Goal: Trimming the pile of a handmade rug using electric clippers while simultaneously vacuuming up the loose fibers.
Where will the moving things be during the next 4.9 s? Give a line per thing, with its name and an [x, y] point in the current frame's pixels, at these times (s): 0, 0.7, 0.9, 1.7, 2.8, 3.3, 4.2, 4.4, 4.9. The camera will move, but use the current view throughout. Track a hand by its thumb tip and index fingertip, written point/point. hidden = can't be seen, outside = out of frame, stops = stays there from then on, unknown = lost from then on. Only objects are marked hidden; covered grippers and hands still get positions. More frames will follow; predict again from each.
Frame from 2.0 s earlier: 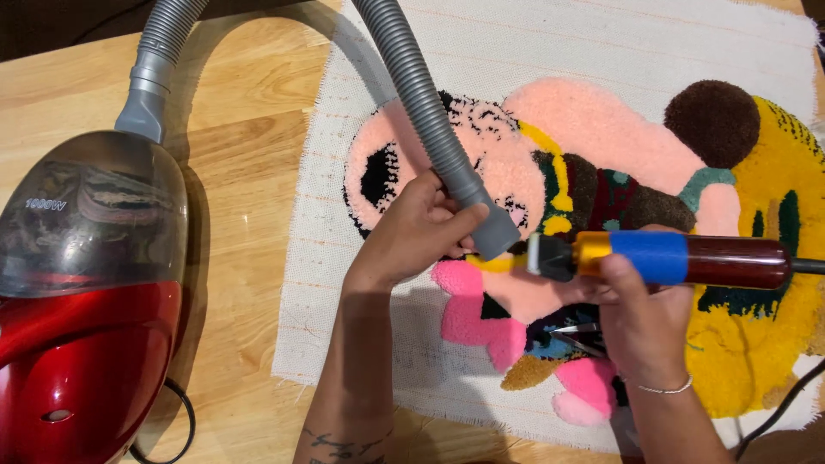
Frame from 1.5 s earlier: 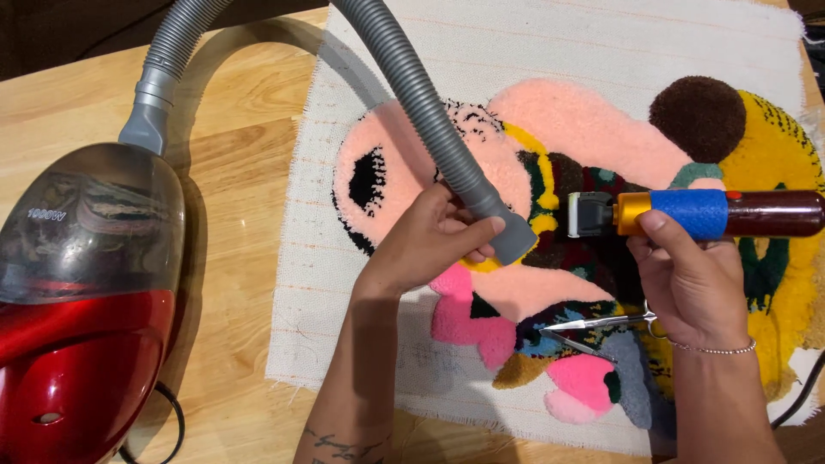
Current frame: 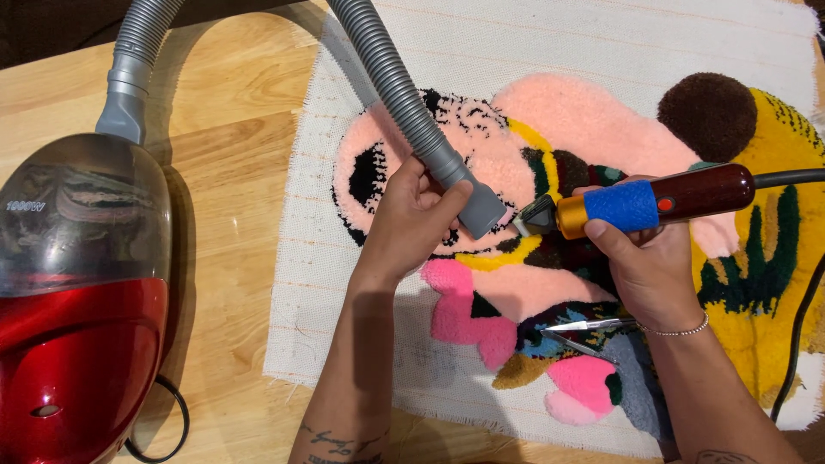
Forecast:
maroon electric clippers with blue grip tape: [635, 205] [624, 193] [629, 191] [617, 198] [628, 213] [618, 223] [612, 243] [625, 243] [619, 245]
right hand: [589, 220]/[614, 188] [588, 218]/[600, 185] [590, 216]/[602, 181] [581, 224]/[596, 182] [584, 232]/[608, 197] [572, 239]/[595, 207] [570, 253]/[592, 235] [582, 247]/[598, 232] [569, 255]/[603, 232]

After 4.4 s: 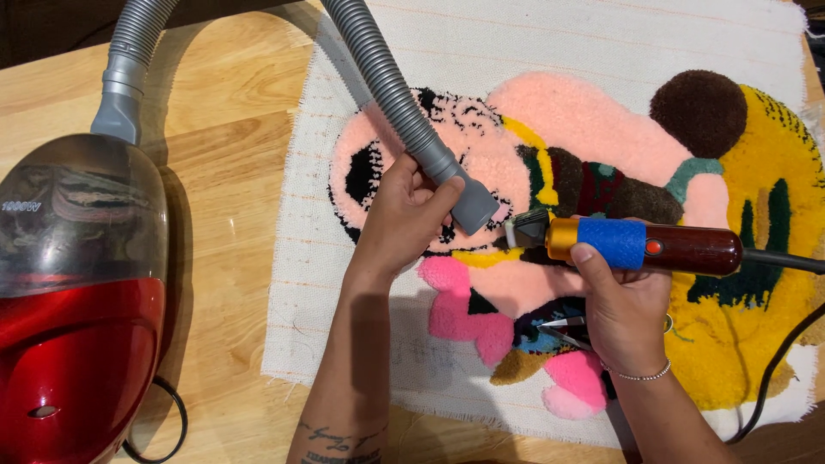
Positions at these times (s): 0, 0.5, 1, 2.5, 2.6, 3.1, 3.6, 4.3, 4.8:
maroon electric clippers with blue grip tape: [623, 244] [617, 246] [625, 246] [601, 239] [605, 241] [605, 245] [606, 248] [588, 249] [590, 255]
gray ribbed vacuum hose with nozzle: [388, 88] [388, 88] [388, 88] [378, 88] [378, 88] [378, 89] [376, 88] stops
left hand: [461, 181]/[453, 168] [460, 179]/[451, 167] [459, 180]/[452, 168] [438, 184]/[433, 172] [437, 186]/[433, 171] [438, 185]/[433, 173] [438, 184]/[433, 170] [431, 184]/[427, 171] [429, 180]/[426, 167]
right hand: [580, 248]/[596, 233] [567, 256]/[600, 233] [579, 250]/[597, 233] [557, 251]/[576, 234] [562, 250]/[584, 226] [559, 253]/[588, 231] [556, 255]/[588, 235] [544, 256]/[568, 245] [542, 256]/[581, 239]

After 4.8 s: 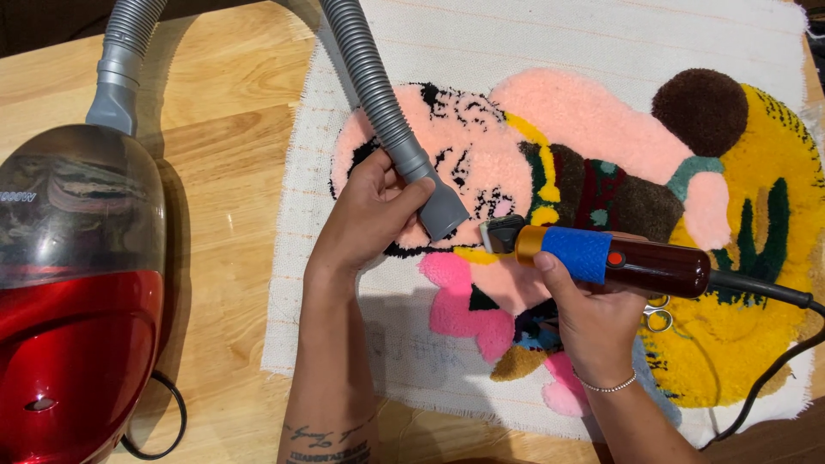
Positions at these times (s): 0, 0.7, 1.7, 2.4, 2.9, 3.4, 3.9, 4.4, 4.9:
maroon electric clippers with blue grip tape: [593, 256] [588, 262] [573, 264] [588, 255] [677, 205] [726, 139] [720, 65] [656, 113] [627, 135]
gray ribbed vacuum hose with nozzle: [374, 90] [372, 92] [366, 93] [364, 92] [387, 87] [426, 69] [407, 51] [395, 55] [374, 76]
left hand: [432, 181]/[428, 169] [429, 180]/[426, 169] [421, 178]/[419, 165] [423, 183]/[420, 172] [472, 204]/[463, 192] [522, 220]/[508, 204] [515, 191]/[497, 174] [495, 178]/[479, 167] [473, 195]/[461, 187]
right hand: [545, 258]/[584, 240] [534, 260]/[583, 251] [517, 261]/[573, 253] [543, 247]/[584, 241] [649, 203]/[658, 193] [687, 154]/[693, 133] [688, 101]/[684, 102] [635, 135]/[631, 123] [586, 177]/[597, 148]

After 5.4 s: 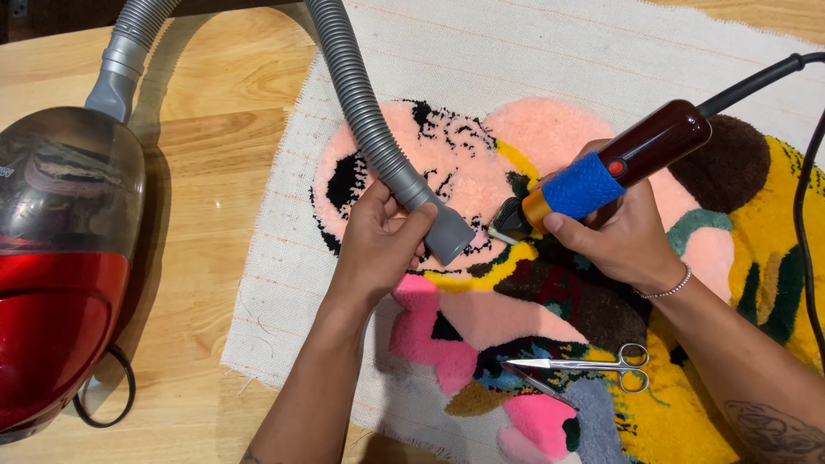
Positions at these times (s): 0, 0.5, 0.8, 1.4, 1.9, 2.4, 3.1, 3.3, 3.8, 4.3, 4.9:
maroon electric clippers with blue grip tape: [598, 174] [592, 175] [596, 175] [588, 179] [598, 176] [593, 180] [584, 184] [592, 178] [585, 187] [594, 187] [589, 197]
right hand: [546, 218]/[567, 176] [550, 220]/[564, 171] [550, 222]/[570, 171] [546, 230]/[558, 171] [555, 227]/[571, 165] [553, 233]/[566, 165] [549, 237]/[556, 172] [552, 230]/[563, 168] [548, 240]/[557, 177] [552, 235]/[569, 176] [548, 244]/[567, 187]

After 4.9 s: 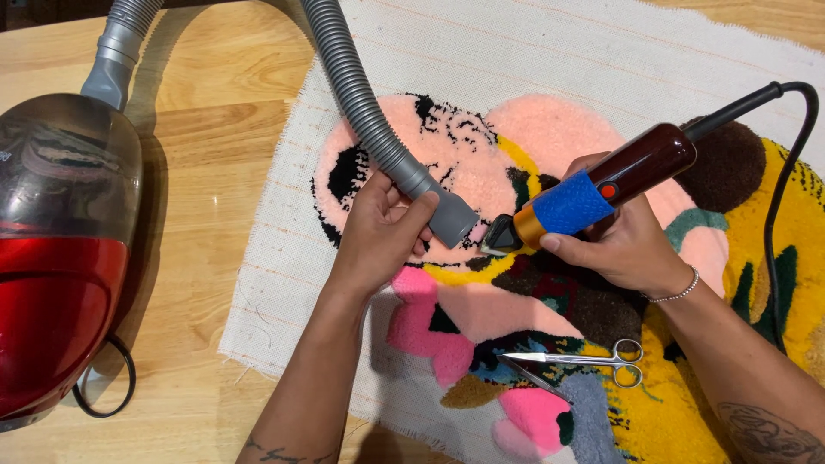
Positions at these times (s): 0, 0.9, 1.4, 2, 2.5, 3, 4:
maroon electric clippers with blue grip tape: [588, 193] [602, 221] [603, 235] [606, 239] [610, 237] [601, 231] [596, 221]
right hand: [547, 240]/[567, 183] [550, 252]/[589, 204] [547, 257]/[593, 217] [547, 257]/[591, 223] [551, 255]/[598, 220] [547, 253]/[588, 214] [549, 253]/[584, 206]

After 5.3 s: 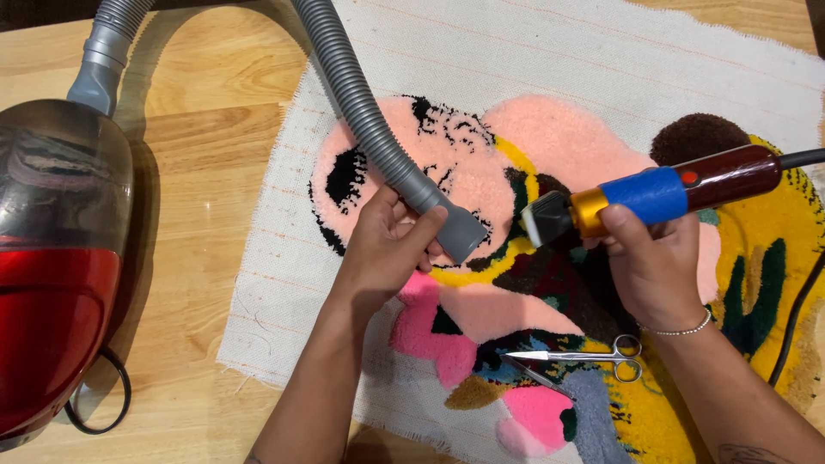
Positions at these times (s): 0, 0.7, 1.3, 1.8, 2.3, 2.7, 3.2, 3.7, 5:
maroon electric clippers with blue grip tape: [651, 195] [676, 173] [671, 117] [595, 105] [573, 120] [574, 125] [579, 130] [580, 130] [564, 133]
gray ribbed vacuum hose with nozzle: [356, 101] [366, 93] [366, 72] [347, 67] [359, 73] stops
left hand: [443, 210]/[437, 203] [466, 206]/[459, 188] [476, 172]/[464, 156] [471, 177]/[460, 167] stops
right hand: [610, 209]/[616, 198] [636, 178]/[634, 181] [616, 148]/[640, 128] [561, 150]/[570, 110] [535, 170]/[551, 110] [533, 171]/[553, 108] [535, 170]/[562, 112] [533, 171]/[564, 113] [524, 184]/[543, 110]

